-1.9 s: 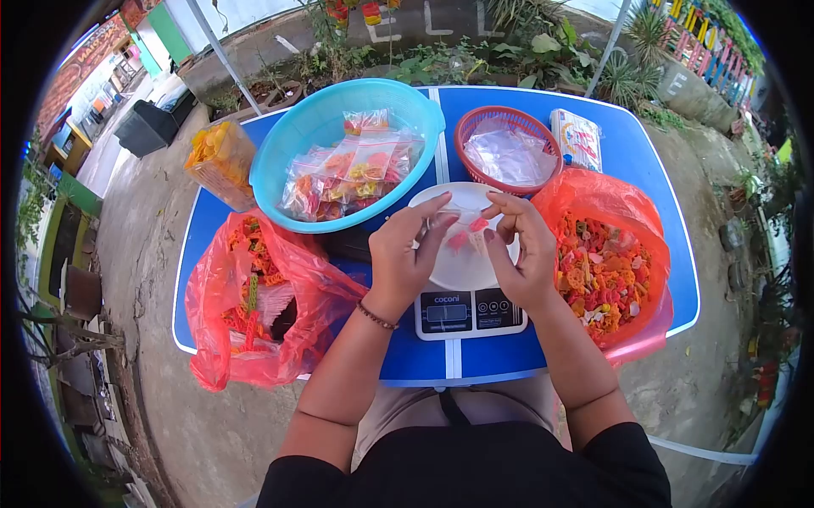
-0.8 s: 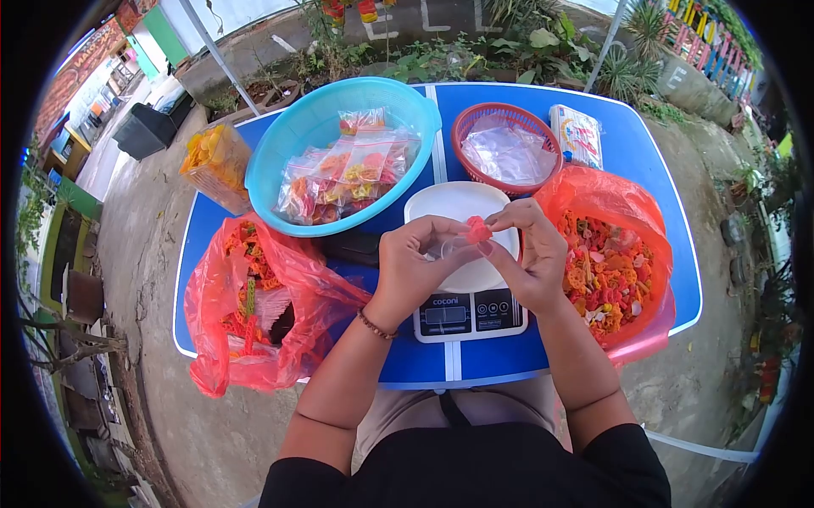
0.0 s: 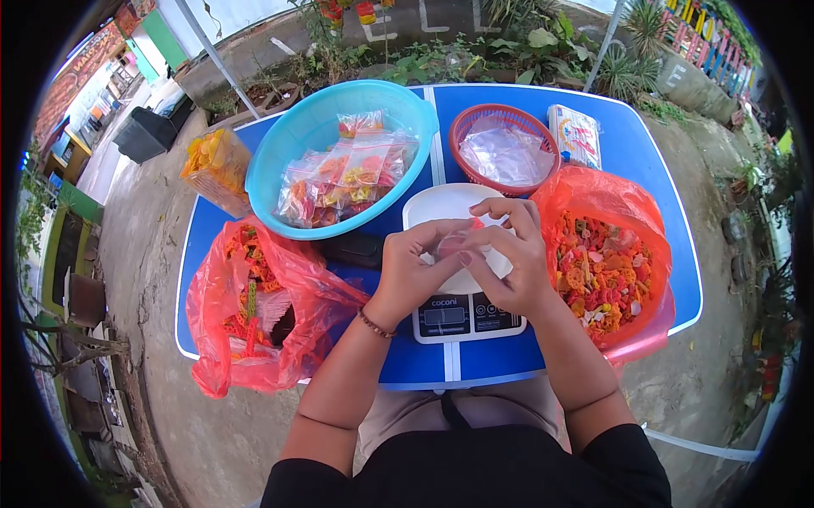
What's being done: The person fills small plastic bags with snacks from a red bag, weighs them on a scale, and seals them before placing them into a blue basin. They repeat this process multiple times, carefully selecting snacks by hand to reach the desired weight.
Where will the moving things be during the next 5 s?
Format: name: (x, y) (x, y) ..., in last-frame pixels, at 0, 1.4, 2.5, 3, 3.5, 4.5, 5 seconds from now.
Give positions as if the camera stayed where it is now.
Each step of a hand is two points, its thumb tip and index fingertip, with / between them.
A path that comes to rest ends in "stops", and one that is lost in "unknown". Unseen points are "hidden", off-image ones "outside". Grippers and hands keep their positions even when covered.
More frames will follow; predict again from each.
small clear zip bag: (454, 248) (446, 249) (441, 228) (443, 242) (456, 243) (475, 222) (465, 238)
pink snack piece: (454, 245) hidden (447, 243) hidden hidden (472, 253) (464, 259)
pink snack piece: (477, 224) (477, 224) (477, 224) (494, 211) (471, 235) (486, 243) (478, 252)
pale beige snack piece: hidden (480, 228) (433, 252) hidden hidden (452, 235) hidden
left hand: (467, 253)/(468, 224) (468, 255)/(457, 232) (424, 211)/(439, 207) (458, 239)/(453, 224) (468, 246)/(464, 226) (464, 247)/(461, 229) (458, 239)/(456, 225)
right hand: (471, 255)/(470, 247) (494, 229)/(487, 220) (491, 224)/(481, 201) (495, 218)/(489, 205) (479, 237)/(478, 232) (494, 221)/(505, 190) (491, 229)/(491, 221)

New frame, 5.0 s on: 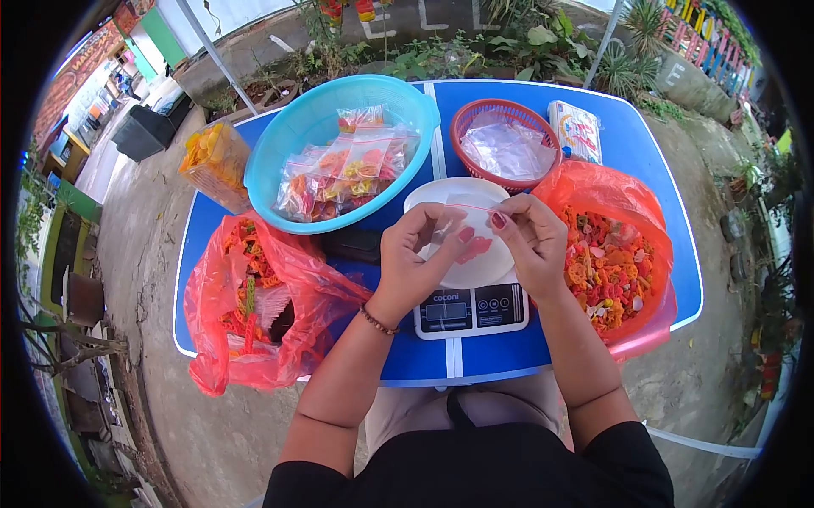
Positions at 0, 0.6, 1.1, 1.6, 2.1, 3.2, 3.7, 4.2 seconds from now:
small clear zip bag: (468, 231) (476, 244) (476, 248) (479, 256) (479, 264) (477, 252) (479, 215) (481, 193)
pink snack piece: (467, 253) (483, 254) (471, 254) hidden hidden hidden (469, 238) (466, 218)
pink snack piece: (481, 245) (493, 250) (485, 253) hidden hidden hidden (484, 235) (483, 211)
pale beige snack piece: hidden hidden hidden hidden hidden hidden (449, 226) (455, 201)
left hand: (460, 232)/(458, 218) (459, 237)/(456, 230) (454, 236)/(449, 233) (463, 246)/(460, 240) (471, 253)/(468, 249) (460, 242)/(457, 236) (459, 231)/(451, 212) (453, 228)/(449, 208)
right hand: (494, 222)/(494, 214) (501, 234)/(505, 227) (502, 238)/(507, 229) (486, 249)/(492, 239) (486, 255)/(488, 246) (490, 245)/(493, 238) (510, 217)/(511, 212) (493, 215)/(499, 204)

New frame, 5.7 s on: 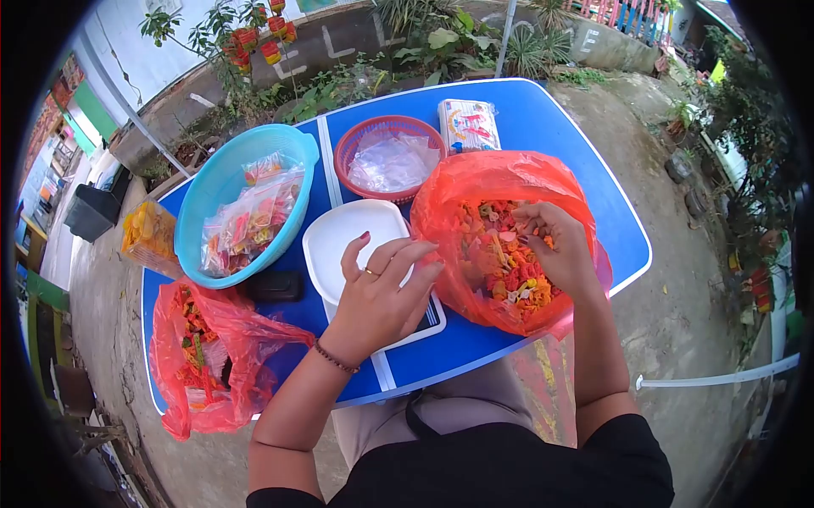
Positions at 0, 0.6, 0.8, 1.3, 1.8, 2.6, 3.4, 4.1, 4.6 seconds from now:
large red plastic bag of snacks: (506, 239) (511, 237) (510, 237) (508, 235) (502, 230) stops
left hand: (422, 288)/(436, 270) (502, 285)/(514, 261) (474, 262)/(487, 248) (452, 249)/(464, 235) (445, 228)/(445, 219) (427, 228)/(426, 216) (419, 239)/(425, 220) (498, 262)/(499, 246) (483, 250)/(486, 245)
right hand: (529, 239)/(516, 215) (549, 277)/(552, 248) (533, 283)/(533, 255) (541, 263)/(533, 246) (506, 221)/(495, 206) (499, 256)/(478, 243) (480, 265)/(473, 253) (532, 256)/(533, 234) (543, 276)/(536, 256)

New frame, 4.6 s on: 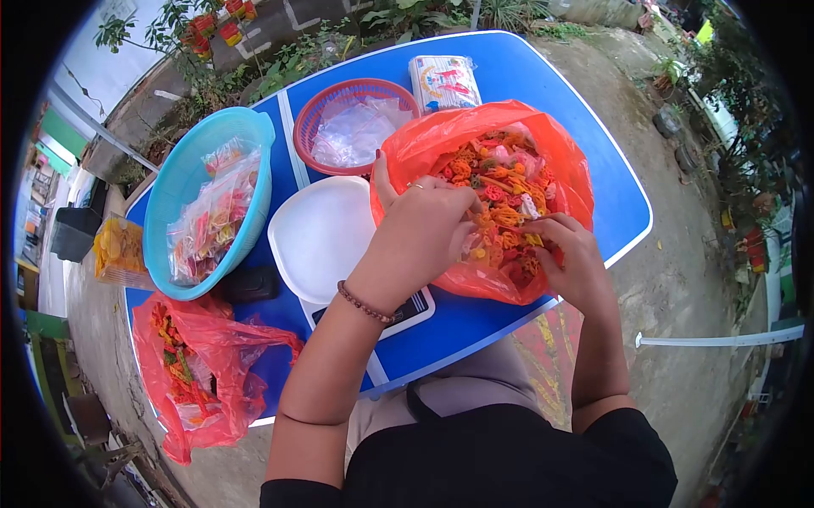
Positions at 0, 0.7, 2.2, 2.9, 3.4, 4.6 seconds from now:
orange lattice snack piece: hidden (358, 223) (315, 235) stops
yellow lattice snack piece: hidden (414, 234) (341, 256) stops
left hand: (470, 226)/(473, 220) (348, 214)/(348, 202) (437, 240)/(449, 222) (461, 243)/(464, 233) (459, 220)/(464, 207) (320, 238)/(320, 223)
right hand: (540, 249)/(531, 227) (434, 244)/(431, 228) (486, 258)/(483, 237) (513, 231)/(513, 201) (493, 212)/(483, 195) (373, 209)/(364, 190)

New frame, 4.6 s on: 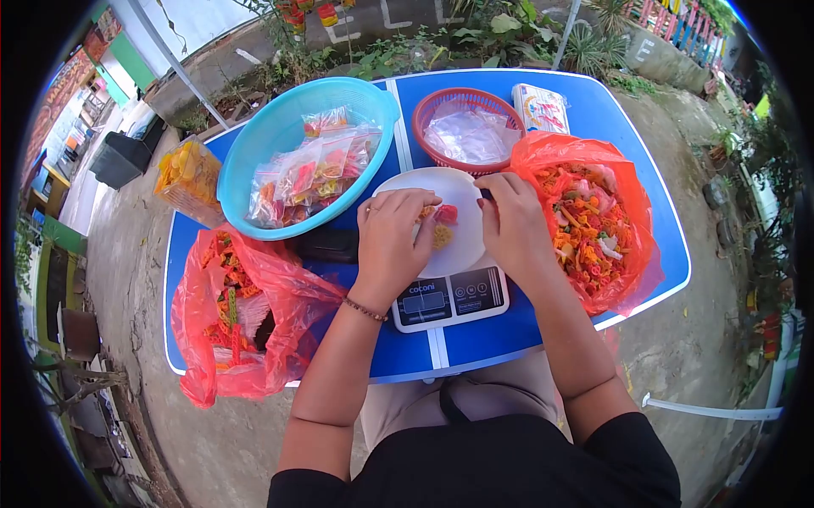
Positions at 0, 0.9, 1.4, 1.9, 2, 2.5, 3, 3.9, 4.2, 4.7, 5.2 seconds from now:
small clear zip bag: hidden hidden (479, 139) (422, 218) (419, 221) (417, 241) (426, 231) (426, 238) (429, 230) (412, 218) (413, 222)
yellow lattice snack piece: (440, 236) (440, 236) (440, 236) (440, 236) (440, 236) (440, 236) (440, 236) (440, 236) (440, 236) (440, 236) (446, 203)
left hand: (431, 216)/(435, 202) (478, 157)/(481, 138) (481, 150)/(480, 118) (397, 217)/(391, 216) (404, 223)/(400, 222) (424, 235)/(419, 229) (413, 236)/(418, 228) (431, 253)/(428, 213) (439, 248)/(426, 204) (425, 236)/(401, 200) (429, 234)/(405, 198)
right hand: (485, 203)/(482, 185) (498, 165)/(510, 146) (502, 149)/(499, 140) (454, 227)/(466, 225) (452, 232)/(456, 228) (445, 233)/(440, 222) (451, 232)/(446, 221) (445, 247)/(441, 228) (453, 245)/(447, 234) (460, 230)/(454, 210) (461, 207)/(455, 195)

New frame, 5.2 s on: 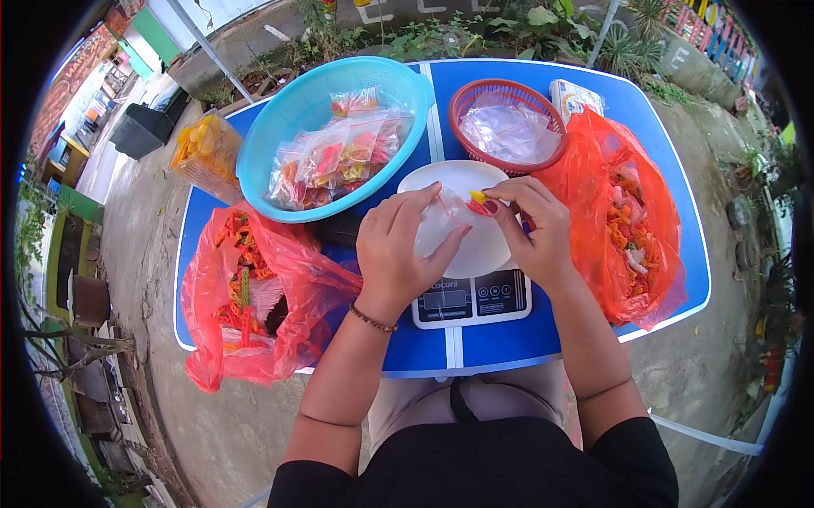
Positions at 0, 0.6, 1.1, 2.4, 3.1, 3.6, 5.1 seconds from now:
small clear zip bag: (443, 216) (459, 222) (441, 223) (426, 221) (442, 226) (452, 231) (457, 222)
orange lattice snack piece: (453, 206) (453, 206) (453, 206) (453, 206) (484, 205) (472, 207) (465, 234)
yellow lattice snack piece: (478, 198) (474, 204) (444, 228) (417, 241) (427, 245) (437, 252) hidden
pink snack piece: (480, 208) (480, 206) (480, 205) (429, 228) (433, 228) (442, 235) hidden
left hand: (458, 230)/(437, 190) (470, 239)/(454, 197) (472, 241)/(430, 189) (456, 234)/(413, 175) (470, 237)/(443, 187) (470, 243)/(455, 193) (455, 226)/(454, 210)
right hand: (495, 205)/(490, 191) (488, 211)/(489, 207) (491, 210)/(487, 191) (477, 219)/(465, 199) (491, 202)/(486, 194) (486, 218)/(486, 204) (489, 219)/(488, 208)

